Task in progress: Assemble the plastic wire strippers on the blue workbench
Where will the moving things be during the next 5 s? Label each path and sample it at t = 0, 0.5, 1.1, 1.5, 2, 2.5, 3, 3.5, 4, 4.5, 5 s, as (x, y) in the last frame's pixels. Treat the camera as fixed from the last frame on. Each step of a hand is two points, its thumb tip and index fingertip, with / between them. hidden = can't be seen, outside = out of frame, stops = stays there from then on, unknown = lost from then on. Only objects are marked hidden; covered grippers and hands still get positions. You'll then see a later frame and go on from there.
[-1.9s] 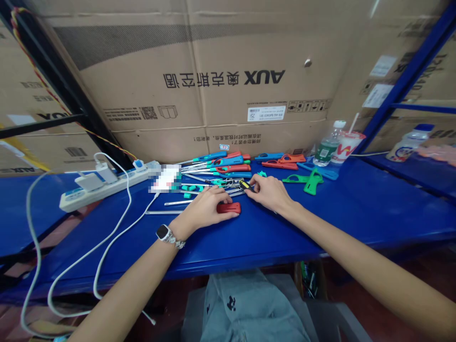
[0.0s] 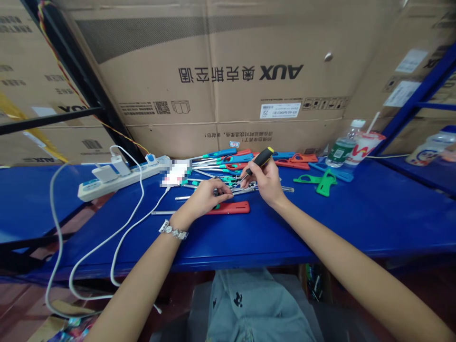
black and yellow screwdriver: (256, 163) (256, 164) (257, 162) (255, 164) (249, 166) (247, 167) (245, 168) (243, 170) (240, 166) (241, 166) (243, 167)
left hand: (232, 195)/(232, 197) (233, 195)/(232, 196) (234, 194)/(232, 197) (244, 215)/(238, 204) (236, 208)/(230, 203) (236, 208)/(230, 203) (237, 208)/(230, 203) (238, 209)/(231, 203) (245, 162)/(236, 158) (247, 150)/(254, 157) (250, 152)/(251, 159)
right hand: (248, 158)/(253, 163) (246, 161)/(253, 164) (247, 160)/(251, 160) (244, 162)/(252, 162) (238, 169)/(244, 165) (235, 171)/(242, 166) (233, 173)/(241, 168) (230, 176)/(234, 169) (228, 175)/(233, 176) (235, 174)/(238, 180) (232, 177)/(235, 175)

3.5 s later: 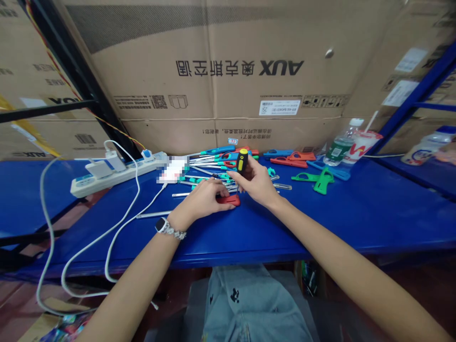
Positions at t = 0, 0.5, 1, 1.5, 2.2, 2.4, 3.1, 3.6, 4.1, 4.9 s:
left hand: (235, 206)/(228, 200) (243, 158)/(235, 154) (246, 146)/(252, 154) (249, 148)/(250, 155) (246, 147)/(252, 150) (255, 149)/(240, 149) (248, 148)/(252, 154) (245, 146)/(250, 156) (250, 149)/(249, 155) (234, 205)/(228, 199)
right hand: (228, 173)/(233, 166) (226, 171)/(231, 172) (233, 170)/(236, 177) (230, 174)/(233, 172) (231, 174)/(236, 181) (227, 176)/(241, 178) (228, 175)/(233, 175) (227, 177)/(231, 173) (225, 178)/(232, 178) (225, 177)/(235, 176)

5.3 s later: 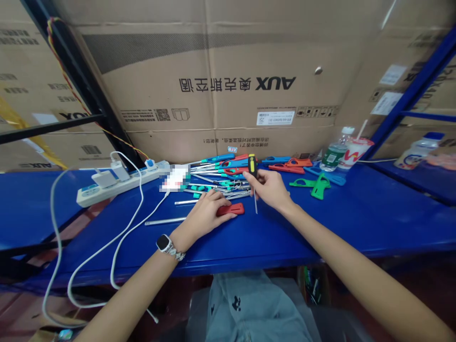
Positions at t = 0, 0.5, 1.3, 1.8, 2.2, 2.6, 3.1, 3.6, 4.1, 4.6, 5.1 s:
red long-nozzle lighter-shaped tool: (221, 210) (224, 210) (233, 155) (233, 158) stops
black and yellow screwdriver: (253, 172) (258, 190) stops
blue plastic casing half: (276, 161) (276, 161) (276, 161) (276, 161) (276, 161) (279, 156) (283, 157) (259, 166) (229, 214) (233, 211) (233, 211)
blue plastic casing cover: hidden hidden hidden hidden hidden (275, 156) (279, 156) (254, 166) (229, 211) (230, 199) (235, 184)
left hand: (236, 215)/(231, 207) (228, 216)/(225, 209) (218, 159)/(224, 156) (217, 162)/(225, 159) (225, 161)/(230, 158) (265, 163)/(268, 160) (267, 158)/(270, 161) (248, 169)/(253, 168) (227, 226)/(225, 208) (224, 214)/(224, 194) (221, 204)/(218, 183)
right hand: (243, 174)/(251, 187) (253, 187)/(263, 193) (245, 158)/(240, 154) (249, 159)/(244, 155) (258, 164)/(253, 156) (288, 168)/(282, 160) (289, 164)/(286, 159) (268, 174)/(261, 162) (239, 217)/(233, 207) (240, 200)/(233, 200) (243, 181)/(239, 182)

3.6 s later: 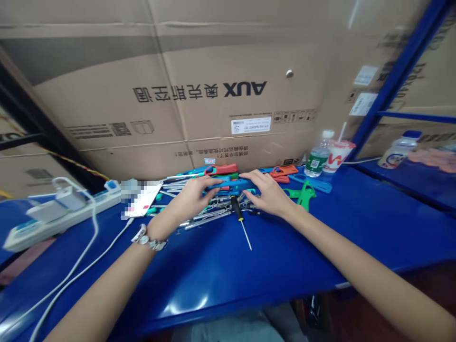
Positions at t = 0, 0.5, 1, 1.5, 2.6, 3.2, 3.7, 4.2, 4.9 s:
blue plastic casing half: (229, 187) (195, 251) (202, 245) stops
blue plastic casing cover: (229, 183) (199, 243) (202, 226) (208, 205) (209, 191) hidden hidden hidden hidden
metal nozzle tube with wires: hidden hidden hidden hidden (186, 194) (186, 194) (184, 195) (186, 212) (187, 215)
left hand: (220, 188)/(228, 185) (195, 265)/(194, 240) (193, 246)/(194, 221) (190, 235)/(186, 209) (185, 200)/(186, 198) (185, 195)/(189, 193) (181, 196)/(186, 192) (188, 213)/(193, 214) (193, 217)/(197, 222)
right hand: (245, 191)/(237, 177) (211, 250)/(206, 235) (212, 227)/(207, 226) (217, 202)/(214, 202) (214, 186)/(217, 189) (216, 200)/(206, 195) (207, 194)/(206, 195) (198, 212)/(201, 215) (197, 202)/(203, 212)

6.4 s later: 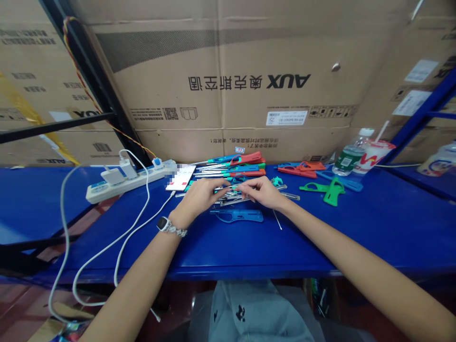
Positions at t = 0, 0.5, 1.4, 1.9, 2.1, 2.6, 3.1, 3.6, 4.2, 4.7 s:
left hand: (230, 189)/(229, 188) (232, 191)/(235, 190) (236, 190)/(232, 191) (230, 194)/(235, 184) (229, 194)/(235, 183) (226, 202)/(243, 175) (234, 187)/(232, 187) (234, 186)/(234, 186) (232, 185)/(235, 188) (231, 190)/(240, 190)
right hand: (236, 187)/(242, 198) (236, 189)/(239, 197) (238, 186)/(245, 199) (233, 192)/(234, 193) (231, 193)/(235, 197) (228, 192)/(235, 198) (232, 183)/(243, 195) (235, 183)/(243, 194) (237, 189)/(241, 194) (238, 192)/(246, 198)

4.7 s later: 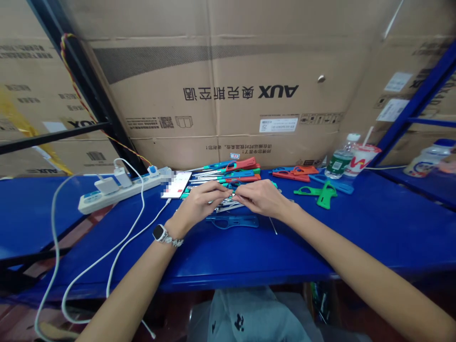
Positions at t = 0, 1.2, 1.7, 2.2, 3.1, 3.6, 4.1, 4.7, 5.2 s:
metal nozzle tube with wires: (227, 194) (228, 187) (229, 189) (221, 202) (208, 214) (180, 214) (184, 214) (178, 218) (175, 220)
left hand: (226, 196)/(235, 196) (223, 192)/(231, 187) (225, 193)/(234, 187) (225, 203)/(224, 204) (210, 217)/(211, 218) (226, 225)/(226, 221) (230, 225)/(231, 228) (231, 216)/(232, 216) (228, 219)/(230, 220)
right hand: (233, 198)/(242, 204) (235, 188)/(236, 196) (235, 189)/(242, 200) (235, 207)/(234, 200) (233, 217)/(227, 214) (231, 213)/(230, 214) (235, 212)/(232, 208) (236, 210)/(236, 209) (238, 212)/(232, 210)

